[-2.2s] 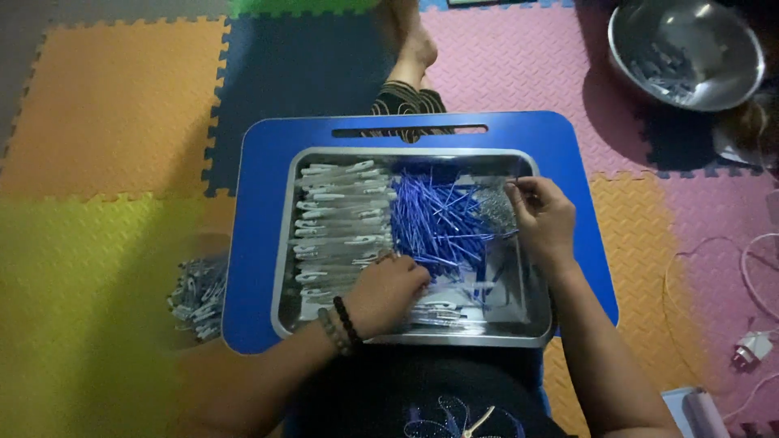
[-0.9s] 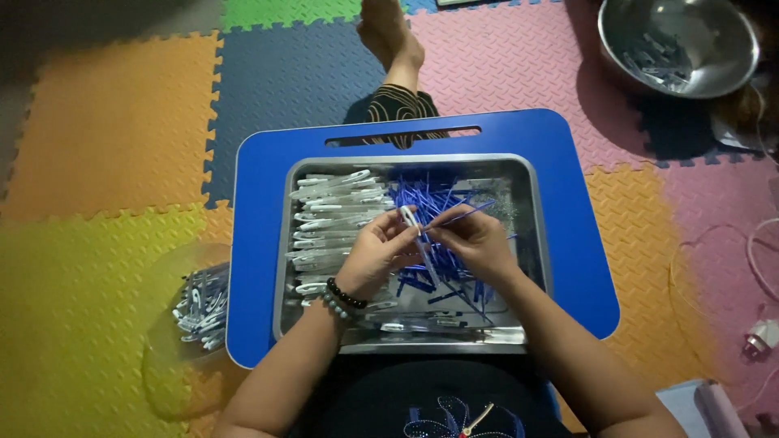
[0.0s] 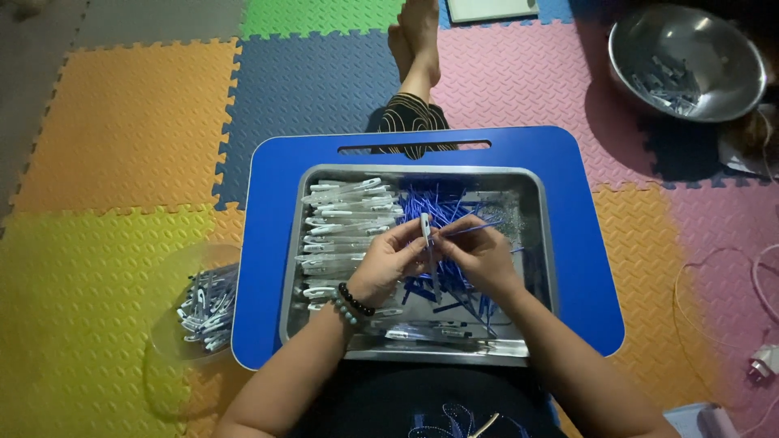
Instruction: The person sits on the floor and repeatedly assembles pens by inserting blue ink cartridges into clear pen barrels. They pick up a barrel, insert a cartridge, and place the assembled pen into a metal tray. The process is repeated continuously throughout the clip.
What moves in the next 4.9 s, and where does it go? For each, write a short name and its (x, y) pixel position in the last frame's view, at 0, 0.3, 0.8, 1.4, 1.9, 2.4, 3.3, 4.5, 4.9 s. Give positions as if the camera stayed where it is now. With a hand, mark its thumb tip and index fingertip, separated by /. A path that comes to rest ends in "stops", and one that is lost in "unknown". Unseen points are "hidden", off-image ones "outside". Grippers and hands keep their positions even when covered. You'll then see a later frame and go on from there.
clear pen barrel with white clip: (430, 252) (429, 252) (425, 246) (437, 261) (429, 290) (420, 284) (417, 269) hidden hidden
thin blue ink cartridge: (469, 229) (468, 233) (467, 220) (454, 226) (494, 218) (465, 217) (475, 207) (539, 185) (539, 186)
left hand: (423, 241)/(426, 218) (431, 244)/(427, 219) (424, 234)/(421, 214) (438, 258)/(443, 240) (434, 275)/(449, 243) (425, 266)/(439, 235) (423, 254)/(424, 214) (424, 307)/(426, 312) (433, 329)/(433, 321)
right hand: (438, 247)/(440, 233) (434, 247)/(439, 235) (453, 237)/(468, 193) (453, 220)/(450, 228) (541, 184)/(529, 185) (508, 193)/(499, 196) (482, 205)/(479, 205) (536, 191)/(533, 188) (531, 190)/(530, 189)

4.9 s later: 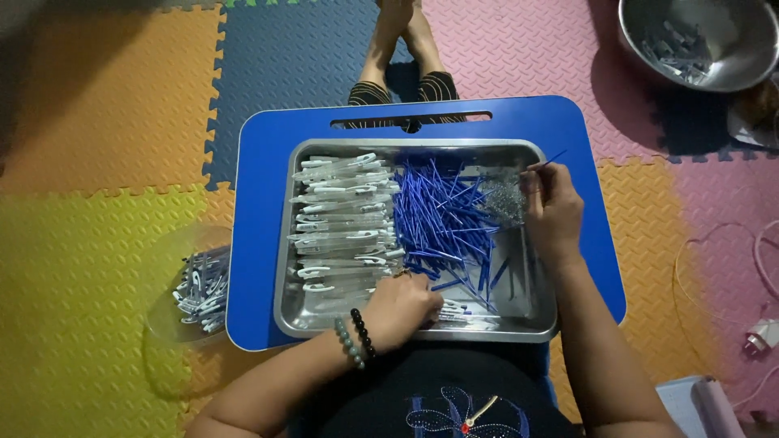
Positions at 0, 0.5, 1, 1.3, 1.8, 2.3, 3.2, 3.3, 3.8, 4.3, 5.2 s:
clear pen barrel with white clip: hidden (431, 241) (421, 231) (422, 232) (423, 234) (426, 235) (436, 259) (436, 267) (430, 273) (423, 259) (427, 275)
thin blue ink cartridge: (540, 167) (503, 180) (464, 204) (462, 209) (462, 214) (478, 234) (454, 211) (467, 210) (493, 203) (462, 225) (444, 226)
left hand: (430, 313)/(431, 306) (431, 240)/(437, 216) (425, 235)/(424, 208) (425, 238)/(423, 208) (427, 237)/(422, 210) (426, 236)/(419, 208) (435, 260)/(445, 230) (437, 268)/(448, 239) (430, 270)/(441, 221) (424, 255)/(429, 217) (431, 252)/(439, 229)
right hand: (531, 171)/(531, 170) (476, 194)/(483, 177) (437, 223)/(441, 210) (435, 228)/(441, 212) (431, 230)/(439, 217) (427, 225)/(426, 224) (453, 203)/(447, 206) (474, 188)/(466, 192) (536, 166)/(521, 170) (461, 204)/(453, 191) (447, 215)/(434, 224)

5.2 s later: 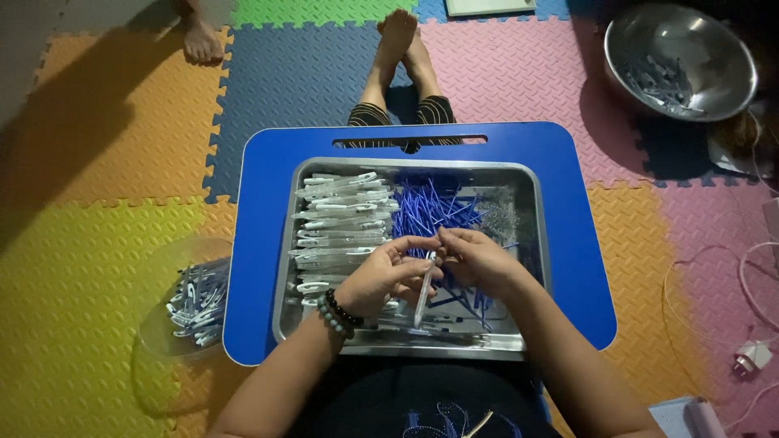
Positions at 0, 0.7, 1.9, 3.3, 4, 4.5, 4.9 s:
clear pen barrel with white clip: (425, 287) (392, 237) hidden hidden hidden hidden hidden
clear pen barrel with white clip: hidden hidden hidden (419, 245) (421, 246) (419, 244) (428, 264)
thin blue ink cartridge: (441, 240) (478, 226) (499, 198) (460, 219) (460, 225) (452, 223) (449, 213)
left hand: (429, 264)/(436, 242) (393, 217)/(395, 216) (427, 305)/(429, 306) (420, 244)/(419, 214) (421, 245)/(419, 216) (421, 242)/(416, 213) (430, 262)/(431, 231)
right hand: (444, 229)/(431, 238) (474, 221)/(470, 221) (483, 217)/(475, 202) (429, 237)/(433, 227) (427, 238)/(439, 229) (434, 230)/(450, 198) (447, 216)/(442, 223)

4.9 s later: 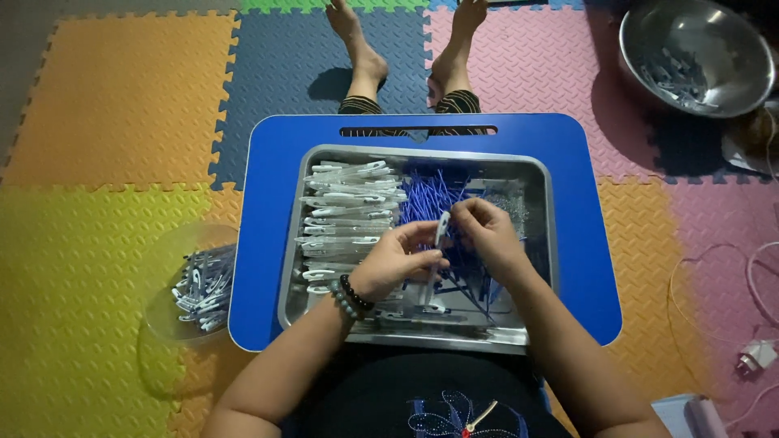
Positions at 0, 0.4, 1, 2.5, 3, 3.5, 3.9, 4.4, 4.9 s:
clear pen barrel with white clip: (435, 255) (439, 261) (430, 269) (401, 219) hidden hidden hidden hidden hidden
clear pen barrel with white clip: hidden hidden hidden (452, 313) (452, 313) (444, 278) (436, 246) (431, 240) (432, 241)
thin blue ink cartridge: (458, 204) (463, 214) (448, 224) (486, 207) (535, 179) (516, 181) (501, 195) (472, 214) (473, 221)
left hand: (438, 254)/(439, 223) (439, 265)/(448, 235) (434, 250)/(442, 221) (391, 201)/(392, 200) (342, 204)/(332, 192) (425, 304)/(425, 304) (437, 230)/(440, 221) (430, 242)/(426, 208) (432, 242)/(427, 208)
right hand: (456, 208)/(450, 215) (467, 199)/(458, 203) (461, 206)/(449, 218) (492, 200)/(485, 207) (525, 177)/(514, 181) (510, 182)/(492, 196) (472, 205)/(474, 199) (443, 235)/(444, 222) (438, 236)/(442, 224)

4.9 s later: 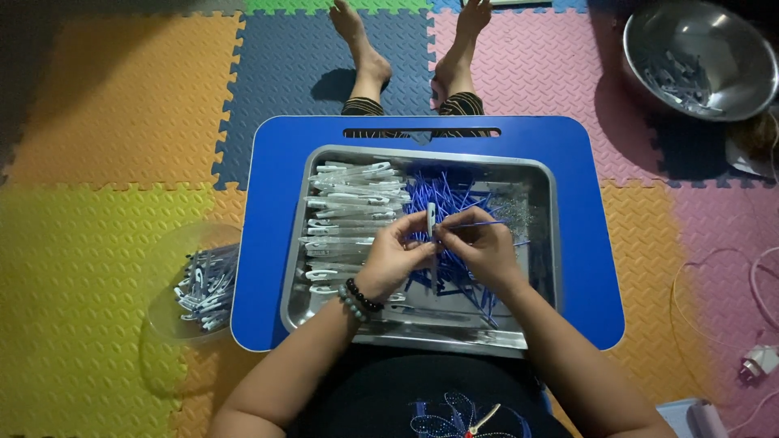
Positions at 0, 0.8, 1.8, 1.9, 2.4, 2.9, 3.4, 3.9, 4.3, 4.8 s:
clear pen barrel with white clip: (433, 243) (441, 252) (441, 285) (441, 285) (438, 285) (419, 254) (356, 177) hidden hidden hidden
thin blue ink cartridge: (475, 224) (464, 225) (504, 217) (491, 221) (477, 226) hidden hidden hidden hidden hidden
left hand: (433, 244)/(428, 210) (443, 254)/(440, 220) (441, 286)/(457, 243) (443, 286)/(456, 242) (448, 271)/(461, 248) (434, 240)/(436, 247) (350, 183)/(339, 186) (345, 207)/(329, 213) (402, 298)/(404, 291) (408, 318)/(407, 317)
right hand: (440, 239)/(444, 226) (458, 233)/(457, 208) (552, 184)/(541, 184) (530, 187)/(516, 188) (499, 196)/(488, 210) (447, 236)/(445, 241) (483, 260)/(463, 239) (538, 210)/(538, 206) (530, 209)/(528, 204) (480, 212)/(478, 219)

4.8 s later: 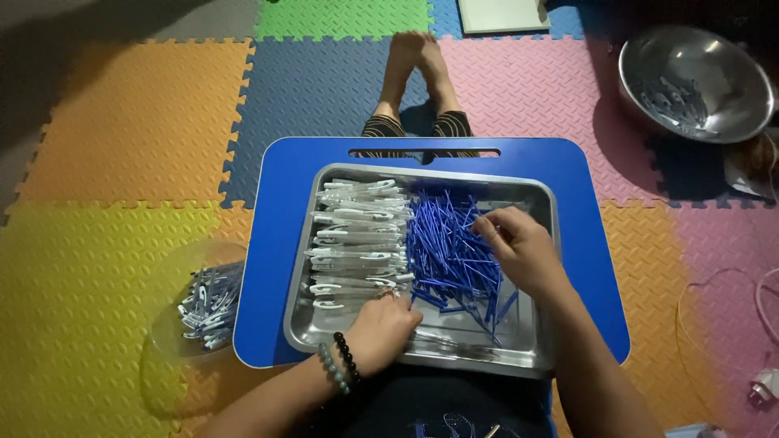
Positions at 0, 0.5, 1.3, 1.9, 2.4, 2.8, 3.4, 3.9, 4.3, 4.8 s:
clear pen barrel with white clip: (424, 323) (425, 317) (437, 266) (436, 269) (435, 271) (428, 267) (421, 297) (419, 295) (411, 294) (403, 308)
thin blue ink cartridge: hidden hidden (481, 234) (475, 244) (477, 260) (456, 242) (466, 229) (432, 258) (440, 263) (452, 256)
left hand: (407, 330)/(405, 328) (434, 311)/(433, 298) (424, 229)/(425, 223) (429, 239)/(428, 223) (433, 239)/(430, 230) (422, 236)/(424, 226) (438, 268)/(441, 259) (425, 252)/(433, 250) (428, 256)/(435, 258) (421, 263)/(429, 261)
right hand: (476, 225)/(474, 232) (463, 239)/(458, 235) (450, 259)/(450, 245) (440, 262)/(444, 250) (435, 261)/(437, 255) (454, 259)/(458, 211) (484, 204)/(473, 205) (457, 235)/(437, 240) (450, 244)/(440, 250) (473, 231)/(455, 237)

